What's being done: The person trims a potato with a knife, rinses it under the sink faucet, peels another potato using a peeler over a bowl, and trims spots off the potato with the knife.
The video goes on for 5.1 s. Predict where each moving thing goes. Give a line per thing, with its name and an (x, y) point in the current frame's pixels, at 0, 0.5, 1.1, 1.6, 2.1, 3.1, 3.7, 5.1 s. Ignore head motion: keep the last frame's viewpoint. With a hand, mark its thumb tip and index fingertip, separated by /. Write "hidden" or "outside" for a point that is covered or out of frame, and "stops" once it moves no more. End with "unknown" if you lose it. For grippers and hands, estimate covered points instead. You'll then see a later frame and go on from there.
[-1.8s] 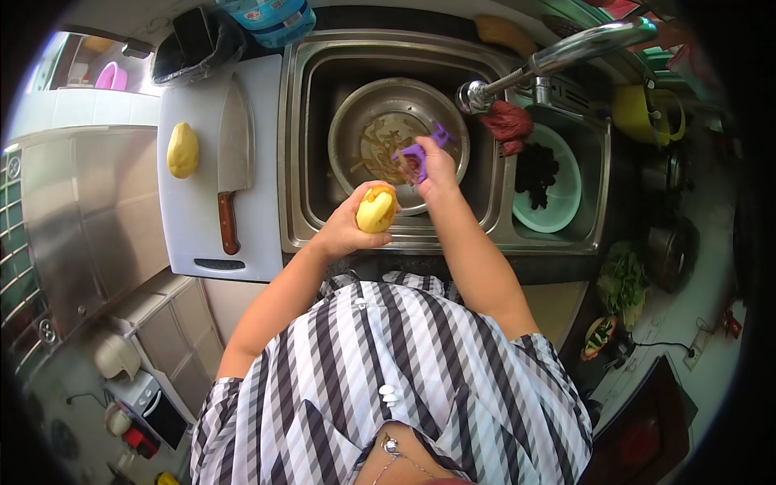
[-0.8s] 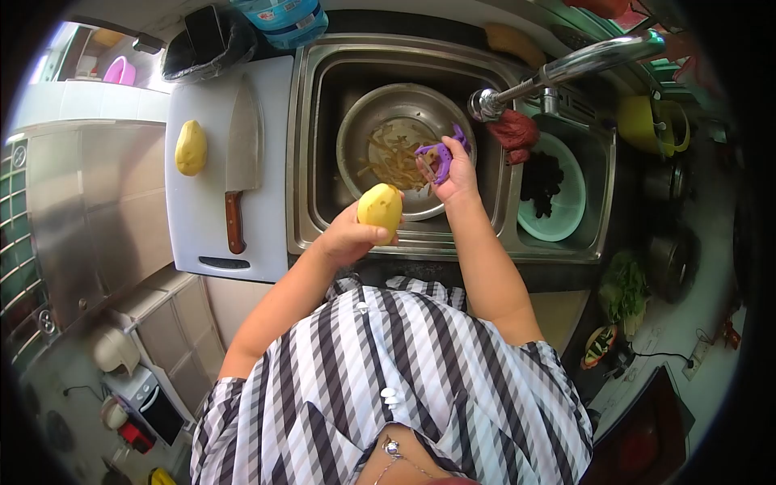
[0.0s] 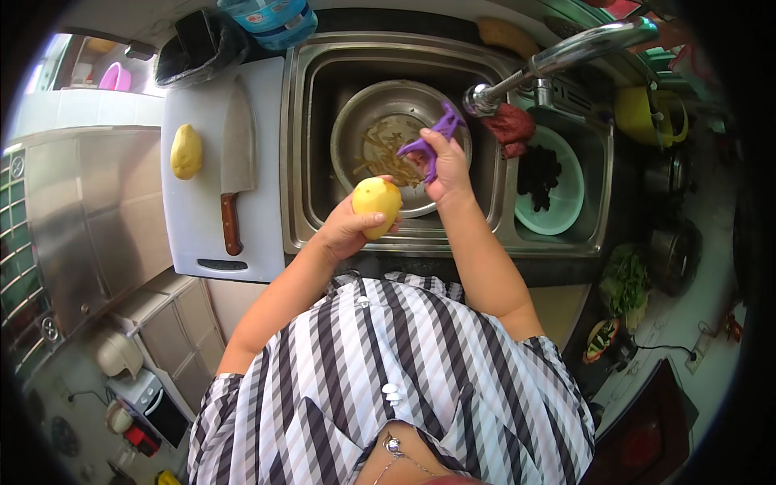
peeled yellow potato: (376, 206) (373, 206) (373, 207) (377, 206) (378, 220) (375, 202) (375, 201) (353, 186)
purple vegetable peeler: (432, 142) (409, 155) (410, 145) (419, 139) (423, 152) (423, 151) (431, 150) (450, 146)
left hand: (387, 214)/(392, 186) (389, 227)/(379, 189) (380, 209)/(377, 179) (354, 173)/(390, 178) (378, 247)/(402, 198) (391, 217)/(390, 184) (388, 212)/(391, 186) (320, 168)/(362, 164)
right hand: (425, 130)/(430, 129) (402, 144)/(401, 149) (396, 146)/(401, 143) (403, 143)/(413, 138) (416, 134)/(417, 135) (402, 152)/(415, 148) (418, 144)/(426, 142) (440, 145)/(443, 147)

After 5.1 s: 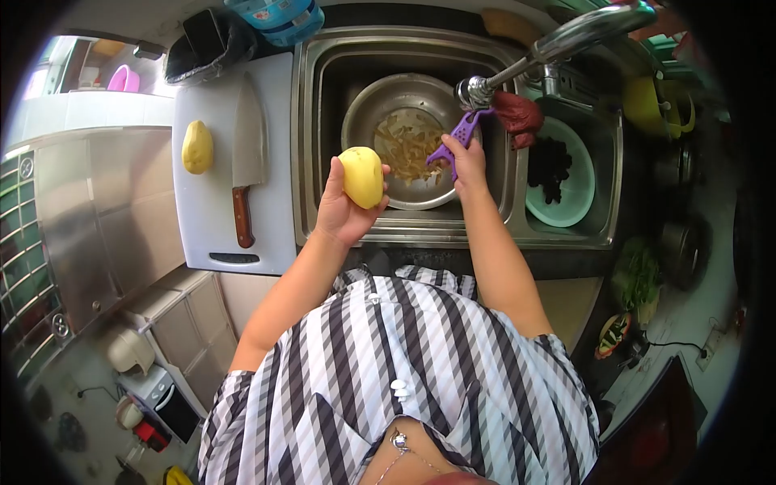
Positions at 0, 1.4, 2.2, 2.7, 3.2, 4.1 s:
peeled yellow potato: (361, 177) (388, 198) (381, 199) (388, 192) (377, 190) (361, 182)
purple vegetable peeler: (458, 137) (422, 121) (427, 132) (450, 134) (431, 134) (431, 121)
left hand: (328, 159)/(370, 155) (378, 190)/(397, 175) (366, 186)/(395, 180) (399, 211)/(388, 173) (368, 187)/(392, 177) (346, 175)/(373, 170)
right hand: (448, 137)/(452, 138) (401, 142)/(413, 136) (400, 144)/(408, 138) (440, 124)/(441, 127) (428, 127)/(428, 129) (426, 146)/(436, 141)

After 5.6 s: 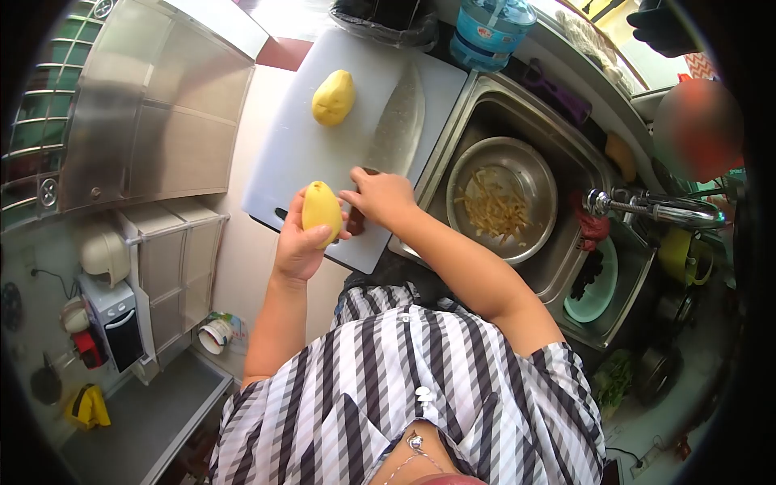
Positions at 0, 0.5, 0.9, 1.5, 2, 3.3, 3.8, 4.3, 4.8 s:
peeled yellow potato: (321, 212) (395, 213) (439, 205) (441, 207) (435, 217) (448, 240) (452, 226) (442, 217) (435, 220)
large knife with wooden handle: (389, 145) (469, 167) (415, 229) (411, 227) (483, 192) (523, 207) (416, 222) (411, 219) (502, 172)
left hand: (326, 228)/(324, 187) (404, 237)/(406, 196) (421, 210)/(434, 201) (421, 211)/(436, 203) (439, 241)/(450, 201) (445, 245)/(458, 216) (455, 253)/(459, 217) (441, 243)/(441, 212) (449, 240)/(446, 205)
right hand: (346, 198)/(361, 184) (461, 251)/(483, 218) (457, 279)/(474, 238) (456, 280)/(471, 239) (486, 252)/(496, 236) (494, 257)/(499, 240) (465, 286)/(479, 254) (455, 280)/(471, 247) (505, 235)/(515, 222)

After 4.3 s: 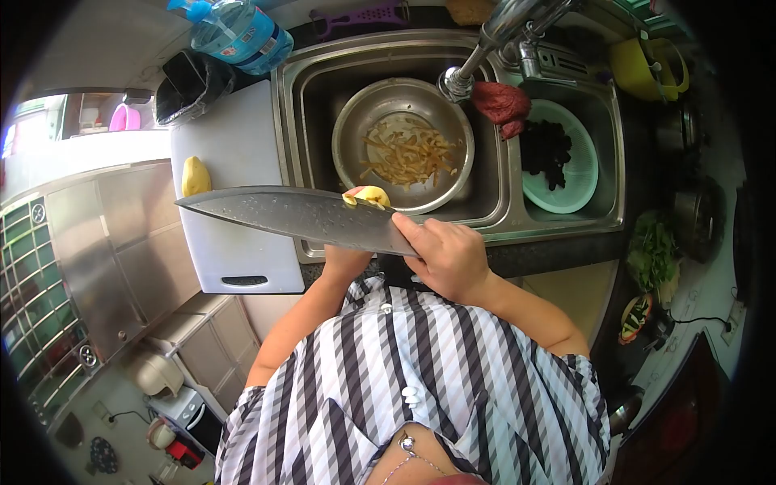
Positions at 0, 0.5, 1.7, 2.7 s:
peeled yellow potato: (372, 198) (361, 207) (360, 205) (342, 213)
large knife with wooden handle: (330, 222) (405, 119) (406, 124) (338, 180)
left hand: (387, 222)/(369, 194) (384, 218)/(365, 186) (383, 217)/(363, 188) (372, 208)/(343, 183)
right hand: (411, 253)/(398, 215) (447, 177)/(449, 158) (449, 180)/(451, 158) (420, 211)/(415, 181)

